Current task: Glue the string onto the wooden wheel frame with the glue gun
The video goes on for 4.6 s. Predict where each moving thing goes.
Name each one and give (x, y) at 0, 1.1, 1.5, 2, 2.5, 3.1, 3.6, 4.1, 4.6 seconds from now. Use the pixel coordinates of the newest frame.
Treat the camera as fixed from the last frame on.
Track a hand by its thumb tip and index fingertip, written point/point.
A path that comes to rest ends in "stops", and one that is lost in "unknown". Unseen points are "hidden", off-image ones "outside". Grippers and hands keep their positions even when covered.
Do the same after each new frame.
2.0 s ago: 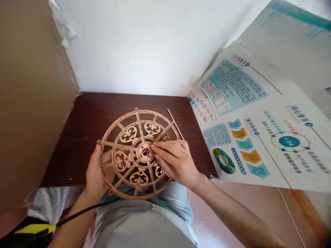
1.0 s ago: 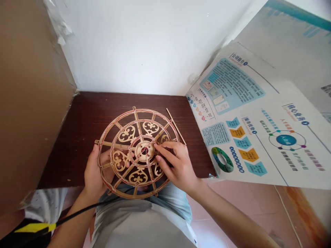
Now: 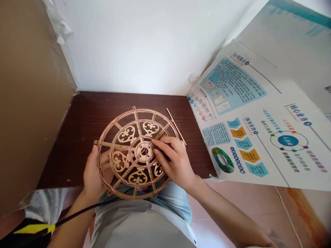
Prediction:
left hand: (102, 144)/(130, 148) (102, 144)/(129, 147) (102, 144)/(128, 144) (101, 143)/(128, 140) (101, 142)/(128, 142) (101, 142)/(128, 143) (100, 144)/(125, 144) (98, 146)/(124, 146) (99, 146)/(125, 148)
right hand: (157, 149)/(152, 141) (156, 153)/(149, 147) (155, 152)/(148, 146) (154, 154)/(145, 146) (162, 151)/(158, 144) (161, 156)/(156, 146) (158, 152)/(153, 143) (158, 148)/(152, 143) (156, 150)/(151, 147)

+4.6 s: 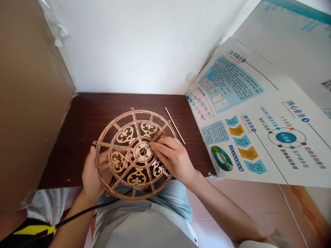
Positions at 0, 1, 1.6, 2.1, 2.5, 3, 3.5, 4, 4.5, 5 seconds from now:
round carved wooden wheel frame: (143, 152) (143, 152) (140, 146) (139, 145) (137, 147) (135, 147) (136, 145) (134, 146) stops
left hand: (98, 146)/(123, 148) (100, 145)/(125, 145) (96, 145)/(120, 133) (94, 146)/(124, 137) (90, 147)/(121, 137) (90, 148)/(121, 136) (92, 146)/(120, 133) (90, 146)/(113, 132) (80, 146)/(102, 136) (83, 146)/(100, 144)
right hand: (154, 150)/(149, 146) (152, 152)/(145, 148) (179, 137)/(187, 123) (179, 141)/(169, 142) (180, 141)/(167, 148) (181, 139)/(160, 145) (184, 137)/(160, 142) (183, 140)/(166, 145) (178, 145)/(171, 147) (181, 147)/(175, 148)

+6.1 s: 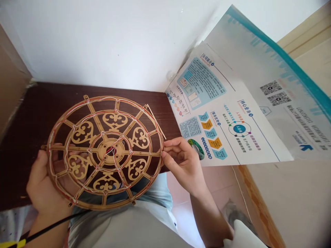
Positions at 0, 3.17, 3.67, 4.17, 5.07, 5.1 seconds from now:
round carved wooden wheel frame: (111, 151) (119, 142) (104, 146) (101, 154) stops
blue hot glue gun: hidden hidden hidden (62, 185) (114, 183) (112, 186)
right hand: (162, 152)/(163, 149) (152, 136)/(149, 137) (140, 135)/(138, 134) (82, 192)/(79, 171) (89, 204)/(94, 171) (88, 207)/(92, 173)

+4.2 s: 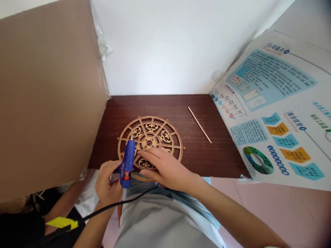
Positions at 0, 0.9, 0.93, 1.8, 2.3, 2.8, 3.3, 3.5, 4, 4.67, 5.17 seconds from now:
round carved wooden wheel frame: (149, 143) (149, 143) (149, 143) (149, 143) (148, 141) (139, 136) (135, 124) (135, 126) (138, 127) (136, 125) (131, 119)
blue hot glue gun: (127, 164) (166, 170) (165, 171) (171, 190) (165, 196) (160, 183) (150, 163) (151, 161) (148, 159) stops
left hand: (128, 169)/(120, 164) (126, 153)/(118, 152) (127, 152)/(119, 153) (118, 177)/(119, 183) (139, 170)/(136, 191) (117, 157)/(127, 148) (98, 141)/(117, 131) (122, 146)/(121, 132) (127, 153)/(118, 135) (129, 137)/(121, 136) (126, 135)/(124, 135)
right hand: (141, 171)/(138, 156) (149, 179)/(151, 157) (148, 181)/(151, 158) (146, 205)/(150, 165) (145, 217)/(146, 176) (142, 201)/(143, 164) (137, 179)/(136, 155) (138, 176)/(138, 149) (134, 178)/(135, 145) (134, 170)/(135, 145) (130, 166)/(131, 156)

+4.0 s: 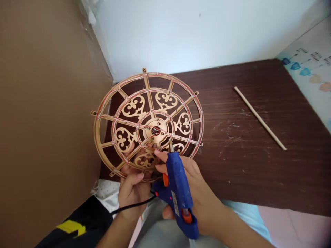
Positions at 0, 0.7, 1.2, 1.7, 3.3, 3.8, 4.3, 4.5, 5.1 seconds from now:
round carved wooden wheel frame: (156, 132) (153, 128) (143, 119) stops
blue hot glue gun: (178, 189) (177, 186) (171, 178) (165, 174) (166, 171) (164, 172) stops
left hand: (142, 170)/(128, 141) (144, 148)/(133, 142) (138, 146)/(137, 140) (136, 144)/(139, 139) (136, 144)/(132, 137) (135, 145)/(134, 138) (135, 144)/(133, 137) (136, 144)/(133, 137) (135, 144)/(130, 137)
right hand: (158, 222)/(154, 162) (156, 205)/(154, 163) (149, 188)/(149, 170) (149, 187)/(146, 178) (155, 183)/(151, 180) stops

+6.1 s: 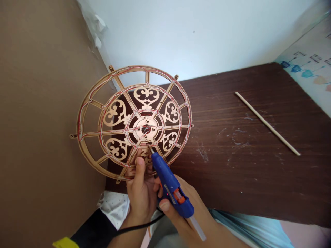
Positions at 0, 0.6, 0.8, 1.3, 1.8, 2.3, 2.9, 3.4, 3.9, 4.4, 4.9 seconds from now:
blue hot glue gun: (170, 184) (169, 185) (169, 185) (168, 185) (167, 185) (168, 184) (169, 184) (170, 184) (183, 191) (173, 189) (172, 187)
left hand: (140, 155)/(134, 147) (140, 154)/(137, 147) (140, 155)/(136, 148) (141, 155)/(136, 148) (141, 156)/(134, 147) (140, 155)/(135, 146) (137, 155)/(127, 148) (137, 155)/(129, 147) (137, 153)/(132, 144) (136, 155)/(132, 146) (138, 155)/(134, 147)
right hand: (160, 201)/(156, 193) (160, 202)/(157, 191) (159, 202)/(157, 194) (160, 203)/(157, 193) (159, 203)/(156, 190) (162, 199)/(158, 190) (162, 200)/(159, 190) (162, 200)/(160, 191) (167, 211)/(160, 183) (160, 209)/(158, 196) (160, 204)/(157, 191)

